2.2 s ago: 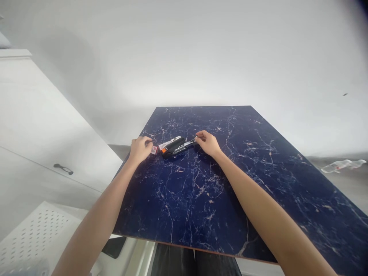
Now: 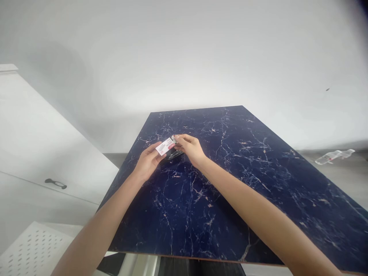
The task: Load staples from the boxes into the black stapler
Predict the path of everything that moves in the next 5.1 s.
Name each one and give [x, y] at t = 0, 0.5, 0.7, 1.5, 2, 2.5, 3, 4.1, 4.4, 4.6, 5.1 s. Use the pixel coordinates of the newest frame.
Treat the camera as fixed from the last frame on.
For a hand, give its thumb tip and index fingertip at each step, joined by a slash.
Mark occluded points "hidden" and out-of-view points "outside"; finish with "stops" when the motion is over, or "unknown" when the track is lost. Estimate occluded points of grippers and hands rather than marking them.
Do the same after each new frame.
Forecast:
red and white staple box: [165, 146] [163, 142] [152, 138] [155, 144] [156, 147] stops
left hand: [161, 148]/[162, 143] [157, 144]/[158, 139] [151, 142]/[151, 140] [165, 157]/[165, 146] [197, 175]/[202, 167] [196, 163]/[193, 151] [200, 173]/[203, 163] stops
right hand: [175, 136]/[175, 138] [170, 142]/[167, 137] [184, 140]/[183, 130] [181, 160]/[182, 138] [207, 173]/[204, 154] [207, 173]/[205, 159] [205, 184]/[201, 158] [205, 182]/[201, 161] stops

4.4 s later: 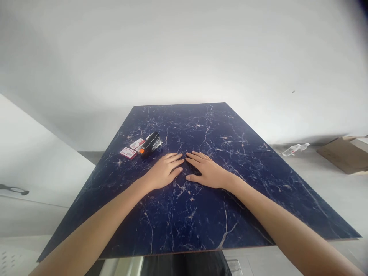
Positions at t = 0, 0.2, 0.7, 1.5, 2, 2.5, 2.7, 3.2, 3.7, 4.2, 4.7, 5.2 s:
black stapler with orange button: [150, 144] [150, 144] [150, 144] [150, 144] [150, 144] [161, 151] [180, 169] [183, 179] stops
red and white staple box: [137, 144] [137, 144] [137, 144] [137, 144] [135, 146] [150, 150] [155, 151] [169, 155] [183, 161] [176, 160] stops
red and white staple box: [128, 153] [128, 153] [128, 153] [128, 153] [130, 157] [142, 160] [149, 162] [173, 169] stops
white staple box with picture: hidden hidden hidden hidden hidden [164, 142] [183, 157] [185, 159] hidden hidden hidden hidden
left hand: [182, 170]/[186, 161] [182, 170]/[186, 161] [182, 170]/[185, 161] [177, 166]/[183, 161] [141, 145]/[136, 132] [162, 161]/[165, 148] [175, 179]/[180, 156] [165, 158]/[166, 152] [174, 168]/[178, 157] [166, 159]/[169, 155] [167, 157]/[168, 153] [168, 156]/[167, 152]
right hand: [186, 179]/[184, 158] [187, 179]/[184, 158] [187, 179]/[184, 158] [187, 179]/[184, 159] [188, 179]/[184, 162] [190, 167]/[187, 152] [192, 173]/[186, 153] [196, 175]/[189, 168] [191, 161]/[190, 152] [199, 153]/[193, 148] [192, 166]/[191, 167] [194, 164]/[190, 162]

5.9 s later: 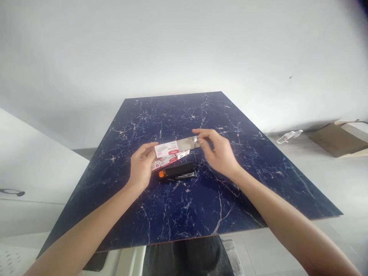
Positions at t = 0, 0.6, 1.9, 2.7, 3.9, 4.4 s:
silver strip of staples: [195, 140] hidden [204, 150] [208, 148] [200, 166] [199, 167]
left hand: [158, 150]/[157, 146] [158, 150]/[159, 148] [160, 174]/[162, 173] [160, 173]/[159, 174] [161, 173]/[153, 175] [161, 173]/[154, 175]
right hand: [197, 143]/[193, 146] [195, 143]/[192, 148] [208, 150]/[201, 148] [208, 148]/[208, 148] [198, 172]/[197, 167] [198, 172]/[196, 167]

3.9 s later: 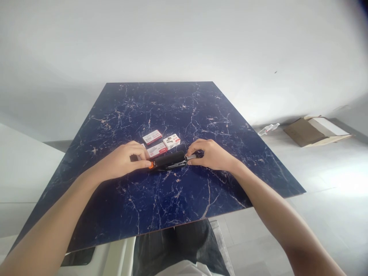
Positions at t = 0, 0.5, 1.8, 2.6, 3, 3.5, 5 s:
left hand: [151, 164]/[143, 167] [151, 164]/[143, 167] [150, 164]/[148, 165] [150, 164]/[148, 163] stops

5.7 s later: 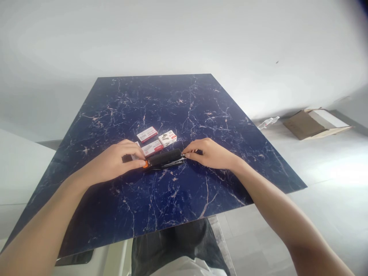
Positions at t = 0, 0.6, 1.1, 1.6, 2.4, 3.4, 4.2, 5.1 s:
black stapler with orange button: [163, 159] [163, 159] [163, 158] [163, 160] [173, 160] stops
red and white staple box: [147, 134] [147, 134] [147, 134] [147, 134] [147, 134] [147, 134] [155, 146] [158, 165]
red and white staple box: [152, 148] [152, 148] [152, 148] [152, 148] [144, 152] [157, 164] [156, 185] [156, 185]
left hand: [145, 164]/[145, 162] [144, 164]/[145, 162] [144, 164]/[145, 161] [152, 173]/[154, 148] [141, 165]/[144, 144] [162, 176]/[169, 150] [150, 153]/[158, 136] [154, 177]/[158, 162]
right hand: [188, 154]/[181, 155] [189, 157]/[186, 157] [190, 156]/[186, 157] [190, 159]/[187, 137] [191, 148]/[182, 135] [186, 148]/[178, 143] [185, 147]/[180, 145] [185, 148]/[179, 148]

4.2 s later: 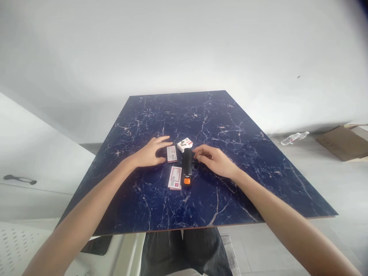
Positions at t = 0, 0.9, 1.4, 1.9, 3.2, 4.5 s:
red and white staple box: [171, 153] [173, 170] [175, 175] [177, 174] [175, 172] [177, 171]
red and white staple box: [175, 178] [175, 178] [175, 178] hidden hidden [176, 187]
white staple box with picture: [185, 144] [185, 144] [185, 144] [180, 146] [174, 155] [177, 158]
left hand: [167, 159]/[174, 145] [170, 180]/[174, 167] [179, 188]/[178, 171] [175, 188]/[182, 153] [175, 174]/[177, 157] [176, 189]/[177, 159]
right hand: [198, 156]/[193, 154] [198, 158]/[192, 157] [197, 158]/[191, 156] [184, 142]/[185, 136] [185, 138]/[178, 144] [190, 178]/[187, 159]

